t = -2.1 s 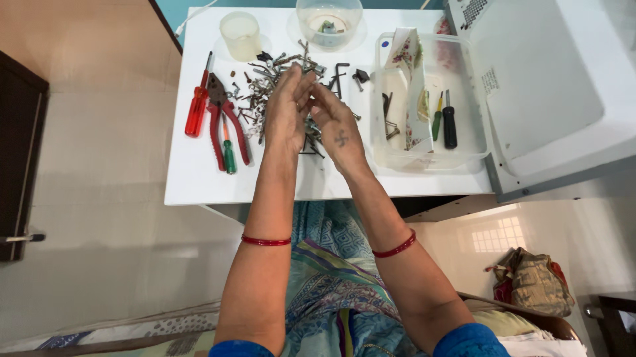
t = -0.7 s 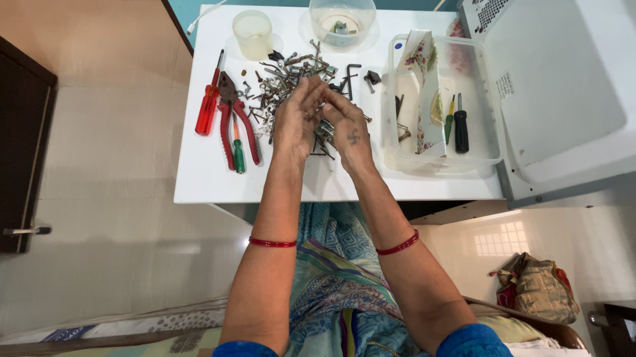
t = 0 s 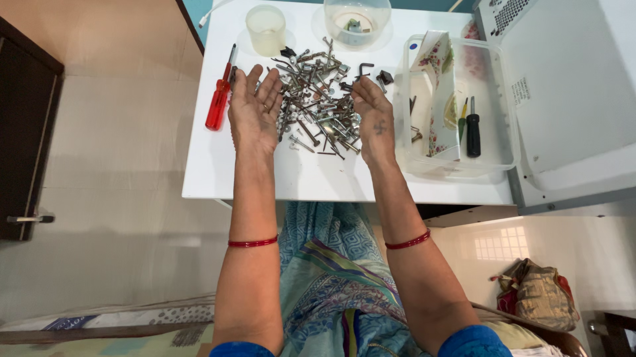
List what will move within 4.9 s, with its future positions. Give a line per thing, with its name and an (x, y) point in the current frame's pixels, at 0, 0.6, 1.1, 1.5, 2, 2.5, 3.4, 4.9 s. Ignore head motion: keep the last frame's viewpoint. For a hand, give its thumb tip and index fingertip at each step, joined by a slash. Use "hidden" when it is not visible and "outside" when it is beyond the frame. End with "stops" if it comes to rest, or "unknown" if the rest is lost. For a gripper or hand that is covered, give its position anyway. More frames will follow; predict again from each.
black L-shaped hex key: (361, 73) (361, 73) (361, 73) (364, 77) (363, 71) (344, 57) hidden hidden
left hand: (238, 72)/(260, 67) (273, 84)/(294, 84) (281, 76)/(303, 76) (279, 76)/(302, 75) (278, 76)/(302, 75) (308, 65)/(331, 66) (389, 66)/(404, 73) (290, 111)/(280, 89)
right hand: (357, 100)/(364, 78) (346, 108)/(341, 96) (366, 96)/(366, 82) (368, 93)/(370, 89) (364, 88)/(369, 91) (351, 84)/(353, 78) (434, 104)/(443, 104) (348, 116)/(340, 107)

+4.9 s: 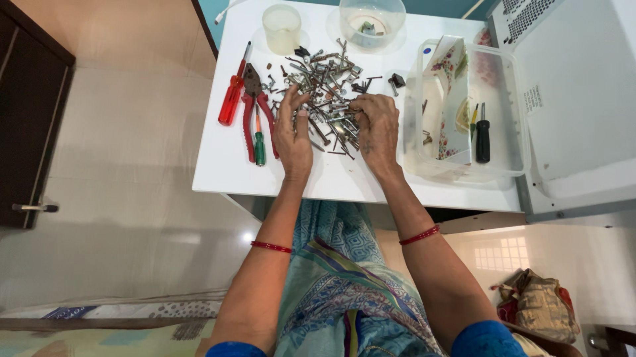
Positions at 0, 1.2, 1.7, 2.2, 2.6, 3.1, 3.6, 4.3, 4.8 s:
left hand: (303, 108)/(294, 86) (289, 126)/(279, 80) (289, 129)/(279, 81) (291, 129)/(280, 80) (290, 128)/(279, 81) (290, 128)/(277, 80) (291, 129)/(279, 79) (289, 122)/(275, 79) (288, 119)/(274, 78)
right hand: (360, 116)/(353, 106) (356, 102)/(341, 93) (327, 116)/(319, 108) (318, 115)/(312, 106) (332, 105)/(330, 99) (354, 97)/(341, 96) (333, 121)/(325, 118) (348, 109)/(328, 104) (338, 135)/(332, 129)

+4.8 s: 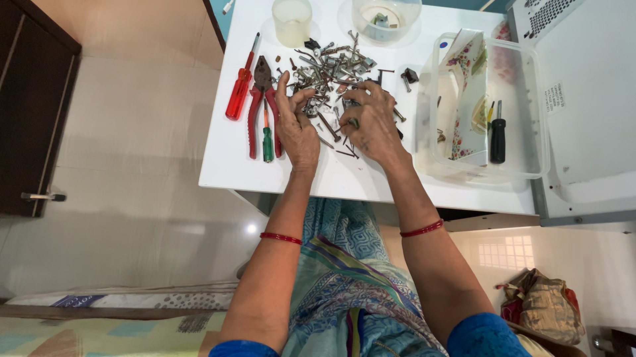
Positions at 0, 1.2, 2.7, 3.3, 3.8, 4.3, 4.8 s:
small silver screw: hidden hidden hidden hidden (347, 103) (335, 66) (308, 8)
left hand: (296, 115)/(284, 72) (299, 110)/(286, 73) (298, 116)/(284, 74) (298, 116)/(285, 74) (299, 118)/(282, 74) (299, 60)/(284, 49) (259, 10)/(267, 21)
right hand: (347, 132)/(342, 126) (335, 103)/(335, 104) (322, 125)/(322, 122) (351, 93)/(345, 90) (354, 100)/(348, 89) (346, 57)/(338, 52) (316, 9)/outside

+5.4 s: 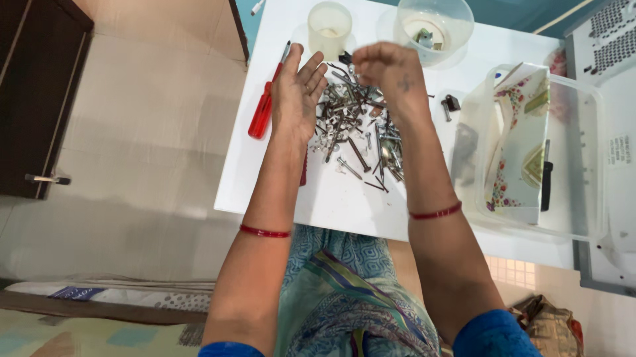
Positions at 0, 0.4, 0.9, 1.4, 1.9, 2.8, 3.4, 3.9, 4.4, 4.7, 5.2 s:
thin rusty nail: hidden hidden hidden hidden hidden (378, 120) (381, 109) (379, 106) (369, 122) (385, 106) hidden
left hand: (293, 47)/(300, 49) (319, 92)/(315, 83) (333, 124)/(311, 94) (344, 128)/(313, 95) (349, 132)/(313, 96) (352, 132)/(314, 95) (358, 134)/(319, 95) (358, 133)/(320, 96) (361, 134)/(323, 95) (360, 125)/(322, 89) (370, 78)/(335, 49)
right hand: (368, 65)/(357, 60) (387, 121)/(383, 115) (377, 126)/(369, 117) (368, 117)/(369, 118) (365, 133)/(365, 127) (389, 122)/(390, 121) (400, 113)/(393, 110) (394, 117)/(388, 105) (376, 128)/(376, 116) (398, 110)/(396, 103) (389, 73)/(393, 73)

